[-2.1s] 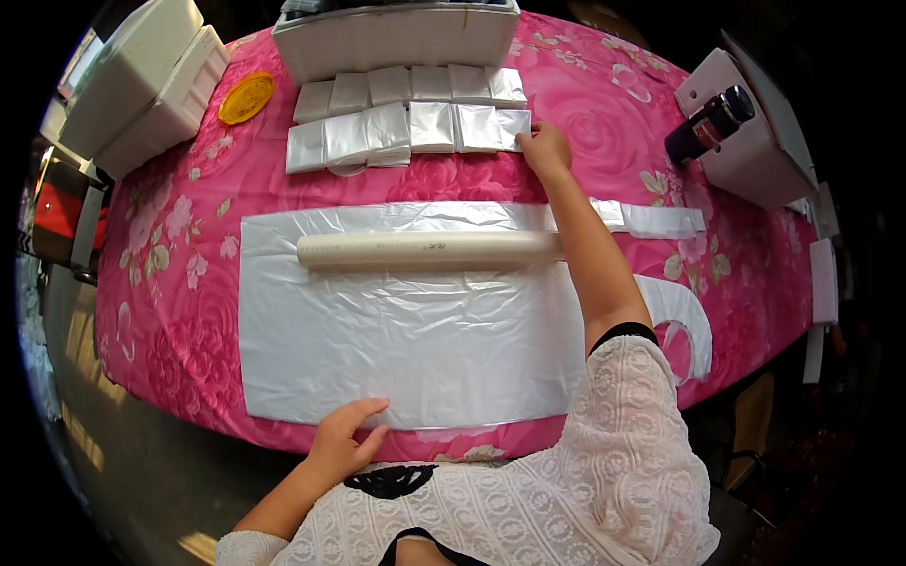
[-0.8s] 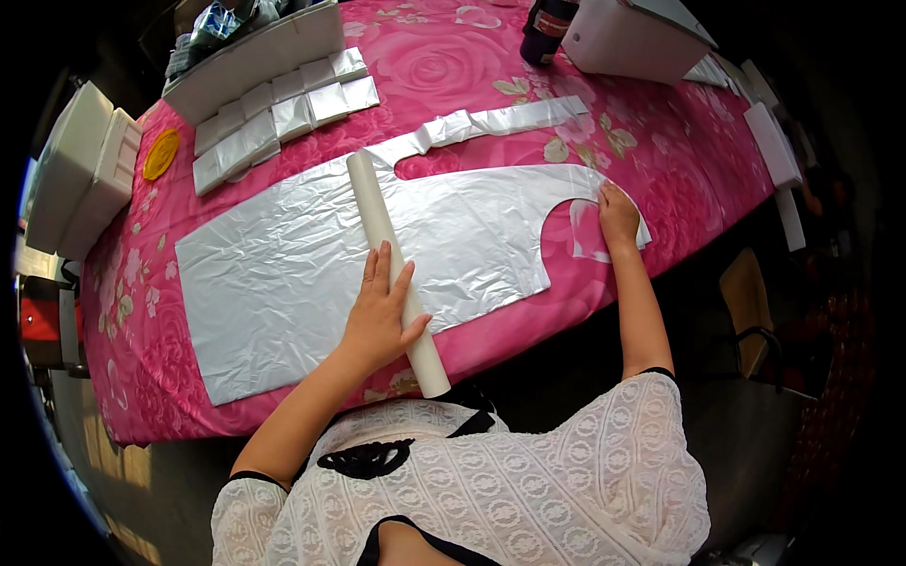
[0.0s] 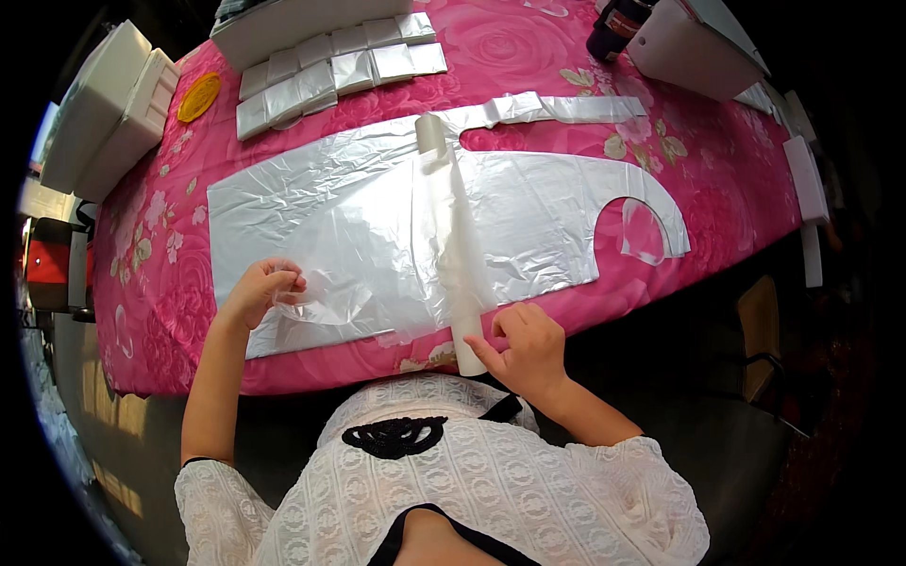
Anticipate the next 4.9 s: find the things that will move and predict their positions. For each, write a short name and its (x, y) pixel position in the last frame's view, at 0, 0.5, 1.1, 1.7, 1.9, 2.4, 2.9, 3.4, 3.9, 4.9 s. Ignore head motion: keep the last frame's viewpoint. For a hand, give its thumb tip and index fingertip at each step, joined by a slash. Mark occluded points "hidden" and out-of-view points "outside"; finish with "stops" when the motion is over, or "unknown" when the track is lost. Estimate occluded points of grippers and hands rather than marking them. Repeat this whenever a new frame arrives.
white plastic apron: (396, 241) (383, 242) (384, 236) (380, 233) (378, 232) (369, 233) (364, 228) (348, 238) (360, 238) (344, 238)
left hand: (296, 274)/(300, 272) (238, 293)/(241, 288) (443, 258)/(440, 209) (442, 269)/(433, 216) (443, 270)/(434, 217) (445, 270)/(439, 221) (458, 263)/(439, 216) (368, 287)/(337, 235) (347, 305)/(334, 259) (255, 328)/(245, 298)
right hand: (471, 343)/(497, 329) (480, 356)/(501, 353) (482, 359)/(503, 358) (437, 129)/(430, 146) (498, 86)/(484, 88) (309, 113)/(317, 88) (285, 318)/(290, 290) (350, 207)/(346, 145) (510, 100)/(535, 57) (490, 276)/(471, 227)

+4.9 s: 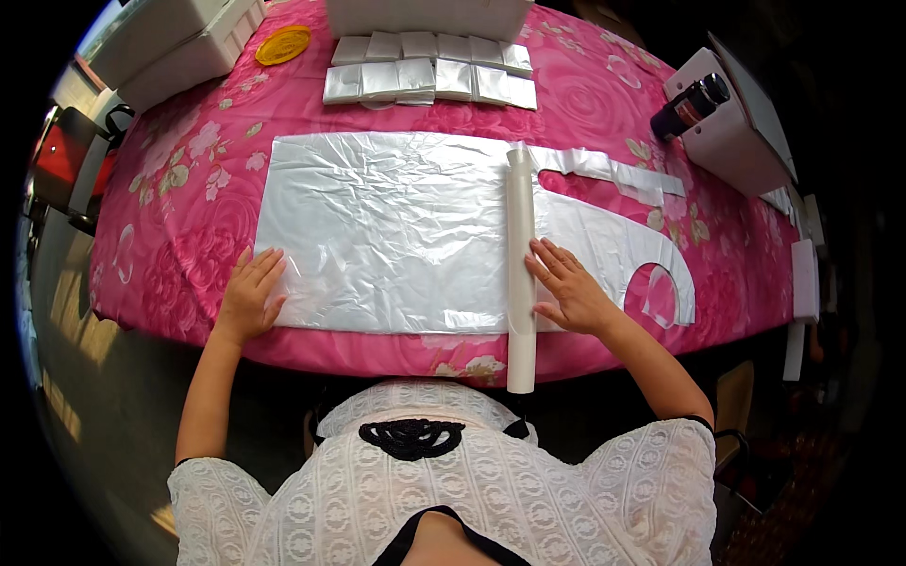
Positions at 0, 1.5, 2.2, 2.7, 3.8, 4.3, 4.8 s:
cream plastic tube: (521, 265) (338, 236) (399, 276) (394, 325) (388, 325) (449, 281) (450, 287)
white plastic apron: (403, 233) (342, 197) (414, 253) (411, 305) (486, 245) (461, 248) (458, 254)
left hand: (282, 296)/(281, 263) (349, 378)/(357, 348) (359, 332)/(391, 353) (349, 393)/(371, 396) (285, 357)/(288, 330) (445, 361)/(460, 317) (458, 391)/(467, 334)
right hand: (533, 305)/(527, 257) (312, 209)/(330, 189) (394, 234)/(408, 221) (491, 202)/(486, 209) (542, 171)/(538, 174) (499, 168)/(498, 171) (474, 309)/(467, 273)

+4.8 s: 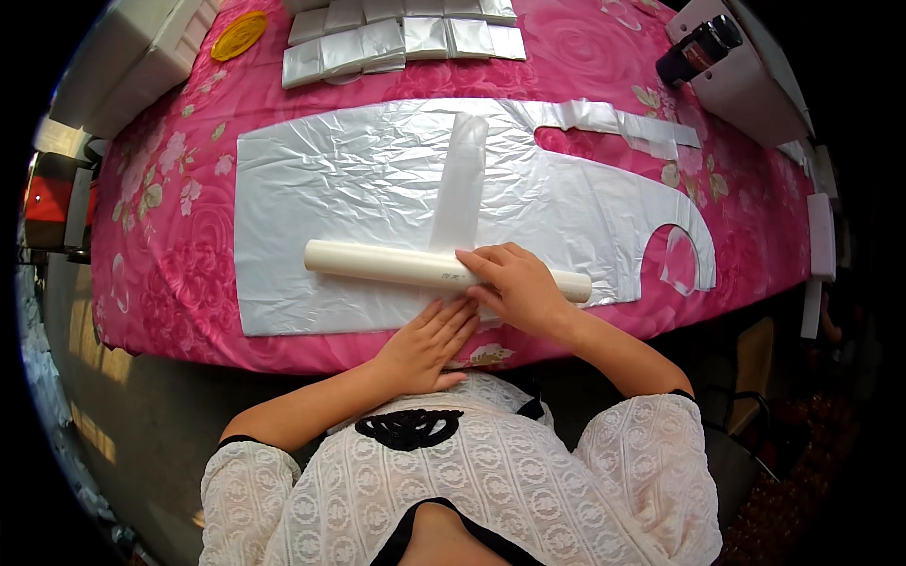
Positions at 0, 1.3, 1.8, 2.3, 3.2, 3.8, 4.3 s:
cream plastic tube: (447, 270) (425, 140) stops
white plastic apron: (454, 229) (448, 254) (446, 259) (448, 266) (445, 231) (442, 226) (442, 219)
left hand: (467, 378)/(472, 317) (450, 364)/(469, 331) (434, 358)/(452, 332) (430, 314)/(443, 283) (461, 323)/(443, 250) (432, 297)/(441, 263) (431, 272)/(434, 266)
right hand: (475, 292)/(464, 254) (472, 150)/(444, 122) (479, 309)/(447, 289) (479, 296)/(462, 281) (460, 242)/(472, 252) (461, 256)/(450, 213) (478, 234)/(450, 216)

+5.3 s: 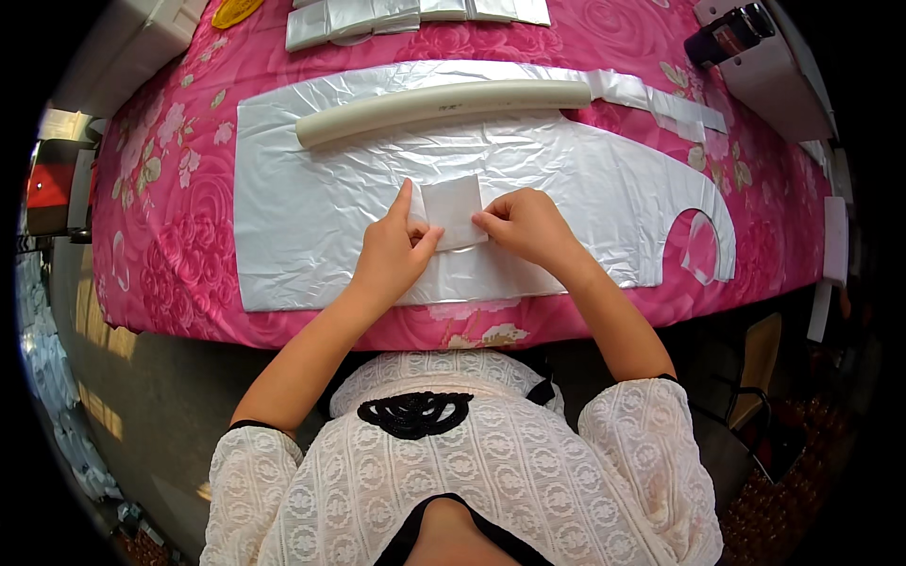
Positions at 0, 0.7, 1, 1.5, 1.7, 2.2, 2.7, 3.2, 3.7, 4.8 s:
cream plastic tube: (443, 100) (443, 100) (443, 100) (443, 100) (443, 100) (443, 100) (443, 100) (466, 138) (513, 218) (559, 220)
white plastic apron: (454, 214) (455, 211) (457, 211) (430, 236) (357, 336) (443, 132) (528, 16) (535, 9) stops
white plastic apron: (396, 190) (396, 190) (396, 190) (396, 190) (396, 190) (396, 190) (396, 190) (396, 190) (396, 190) (516, 193)
left hand: (439, 233)/(406, 184) (485, 266)/(447, 185) (486, 272)/(447, 184) (370, 357)/(380, 351) (362, 349)/(373, 344) (353, 334)/(353, 309) (376, 329)/(385, 311) (405, 325)/(410, 301) (512, 284)/(515, 217) (561, 243)/(555, 226)
right hand: (479, 216)/(490, 226) (474, 211)/(492, 230) (503, 247)/(513, 237) (379, 268)/(391, 203) (337, 358)/(327, 304) (463, 144)/(466, 135) (530, 19)/(553, 18) (545, 195)/(551, 153) (579, 227)/(586, 187) (580, 257)/(589, 247)

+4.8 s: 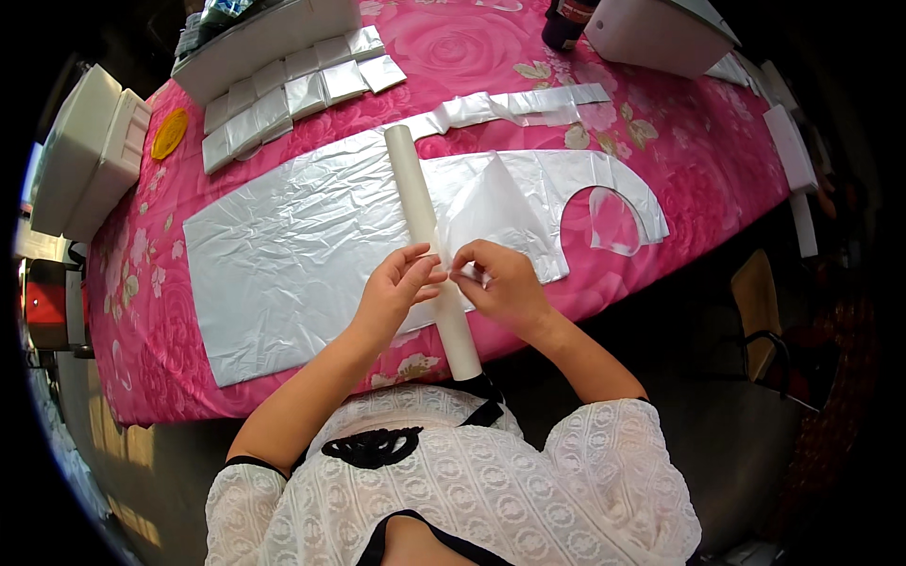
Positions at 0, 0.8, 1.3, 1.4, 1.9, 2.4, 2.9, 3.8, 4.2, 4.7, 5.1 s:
cream plastic tube: (430, 250) (417, 256) (421, 254) (424, 251) (426, 252) (423, 247) (423, 247) (423, 247) (423, 247) (423, 247) (395, 255)
white plastic apron: (389, 241) (350, 266) (333, 255) (333, 255) (341, 254) (343, 250) (343, 255) (315, 253) (320, 261) (323, 259) (304, 263)
left hand: (432, 270)/(436, 256) (230, 319)/(230, 314) (326, 286)/(329, 246) (387, 282)/(383, 235) (415, 284)/(398, 234) (414, 284)/(401, 233) (421, 281)/(405, 234) (310, 282)/(258, 253) (284, 304)/(274, 280) (261, 352)/(254, 327) (226, 377)/(219, 360)
right hand: (460, 277)/(463, 265) (452, 363)/(478, 355) (453, 361)/(477, 357) (456, 361)/(479, 357) (453, 356)/(477, 355) (391, 134)/(397, 139) (230, 344)/(219, 303) (335, 297)/(271, 279) (477, 145)/(455, 97) (555, 142)/(547, 109) (390, 345)/(362, 303)

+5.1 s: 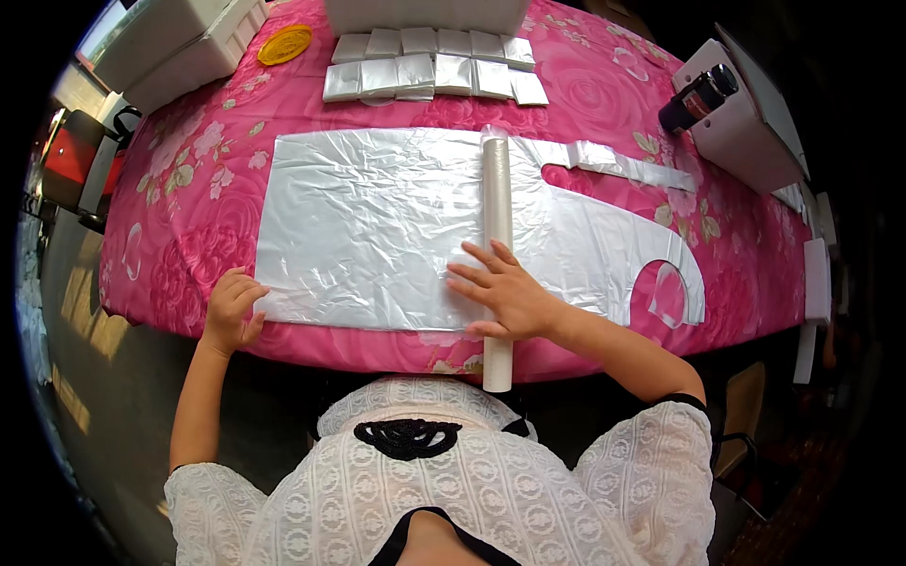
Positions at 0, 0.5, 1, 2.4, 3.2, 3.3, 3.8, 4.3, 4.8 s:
cream plastic tube: (497, 258) (362, 255) (299, 259) (415, 255) (381, 331) (382, 330) (381, 333) (354, 363) (442, 274)
white plastic apron: (394, 231) (329, 231) (313, 240) (431, 213) (396, 304) (396, 303) (395, 310) (509, 236) (447, 249)
left hand: (269, 313)/(266, 293) (321, 362)/(314, 338) (262, 343)/(254, 325) (382, 379)/(403, 360) (345, 391)/(361, 389) (347, 394)/(358, 387) (345, 404)/(357, 387) (292, 424)/(311, 392) (400, 321)/(431, 285)
right hand: (465, 337)/(448, 290) (392, 273)/(366, 244) (270, 265)/(256, 248) (404, 221)/(405, 213) (478, 205)/(484, 194) (462, 216)/(468, 205) (461, 215)/(462, 221) (591, 175)/(589, 179) (494, 169)/(497, 172)

